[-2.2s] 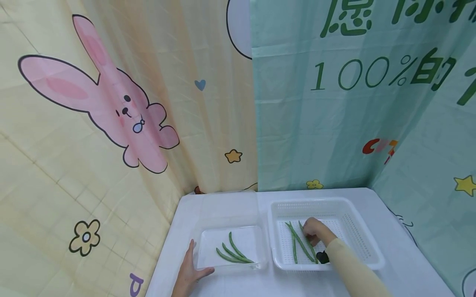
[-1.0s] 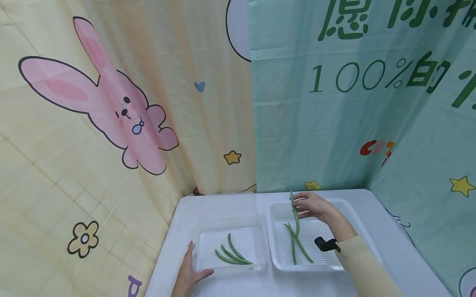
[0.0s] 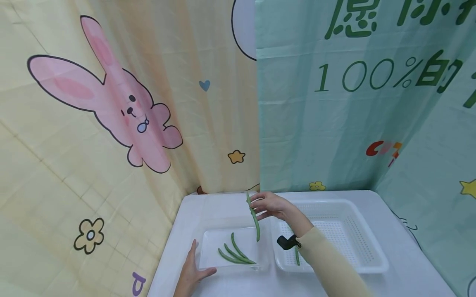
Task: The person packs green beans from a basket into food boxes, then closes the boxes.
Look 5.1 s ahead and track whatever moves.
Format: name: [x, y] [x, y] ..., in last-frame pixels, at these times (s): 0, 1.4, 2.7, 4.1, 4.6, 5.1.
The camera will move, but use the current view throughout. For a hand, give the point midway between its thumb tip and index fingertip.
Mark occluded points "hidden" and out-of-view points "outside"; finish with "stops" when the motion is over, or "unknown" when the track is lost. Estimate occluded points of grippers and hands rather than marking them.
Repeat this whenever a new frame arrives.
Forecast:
curved green bean: [254, 217] [239, 250] stops
right hand: [248, 206] [229, 239] [266, 212] [326, 233] [316, 235] [300, 242]

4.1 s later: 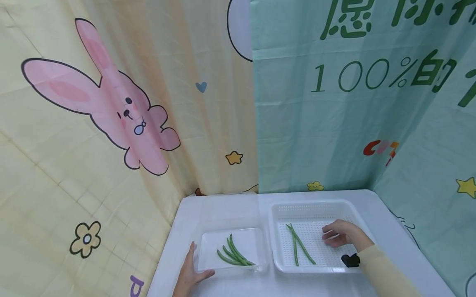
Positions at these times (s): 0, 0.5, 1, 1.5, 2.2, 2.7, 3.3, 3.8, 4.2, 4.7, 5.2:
long green bean: [302, 245] [302, 245] [301, 245] [301, 245] [301, 247] [301, 239] [296, 224] [276, 215] [257, 214] [234, 227] [229, 237]
right hand: [324, 233] [314, 235] [299, 242] [298, 244] [298, 245] [298, 237] [292, 221] [271, 211] [251, 210] [228, 225] [222, 236]

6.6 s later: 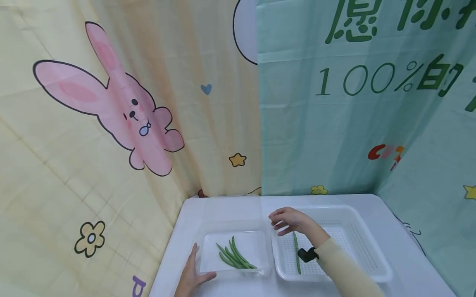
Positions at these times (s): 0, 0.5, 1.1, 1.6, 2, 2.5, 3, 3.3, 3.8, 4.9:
straight green bean: [297, 252] [297, 252] [297, 252] [297, 252] [295, 251] [296, 252] [296, 250] [295, 244] [287, 229] [237, 245]
right hand: [268, 221] [300, 227] [308, 240] [299, 245] [297, 246] [297, 247] [296, 244] [293, 239] [282, 222] [230, 241]

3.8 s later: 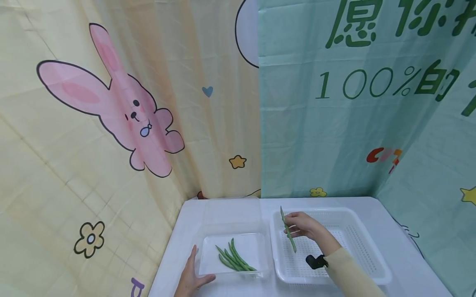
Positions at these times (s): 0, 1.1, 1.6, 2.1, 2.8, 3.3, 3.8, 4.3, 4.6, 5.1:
straight green bean: [288, 230] [238, 246] [236, 255] [238, 257] stops
left hand: [203, 262] [202, 262] [203, 262] [202, 263] [202, 262] [193, 237] [189, 209] [195, 197] [197, 200] [201, 206]
right hand: [282, 224] [230, 242] [230, 246] [230, 247] [235, 240] [242, 228] [251, 209] [258, 199] [259, 197] [256, 201]

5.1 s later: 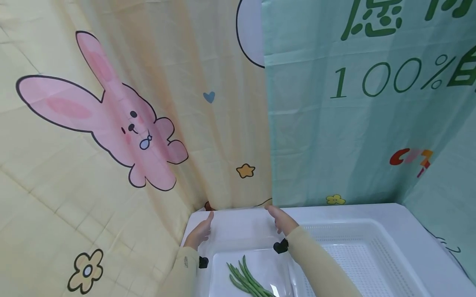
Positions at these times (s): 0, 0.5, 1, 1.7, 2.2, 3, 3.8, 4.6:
translucent plastic box lid: [240, 225] [240, 224] [240, 219] [241, 219] [240, 226] [236, 246] [243, 263] [243, 265]
left hand: [208, 219] [209, 219] [205, 208] [203, 208] [195, 209] [190, 243] [195, 272] [197, 279]
right hand: [268, 211] [265, 212] [268, 208] [275, 201] [279, 207] [277, 245] [283, 270] [283, 275]

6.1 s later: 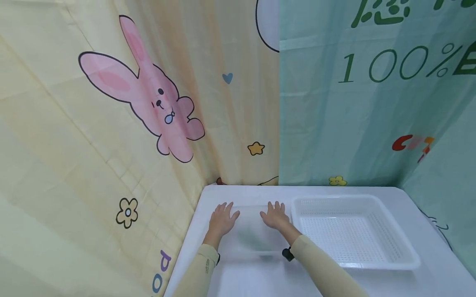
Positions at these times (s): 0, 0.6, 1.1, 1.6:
left hand: [233, 208] [233, 212] [234, 214] [233, 227]
right hand: [265, 209] [262, 212] [263, 211] [265, 230]

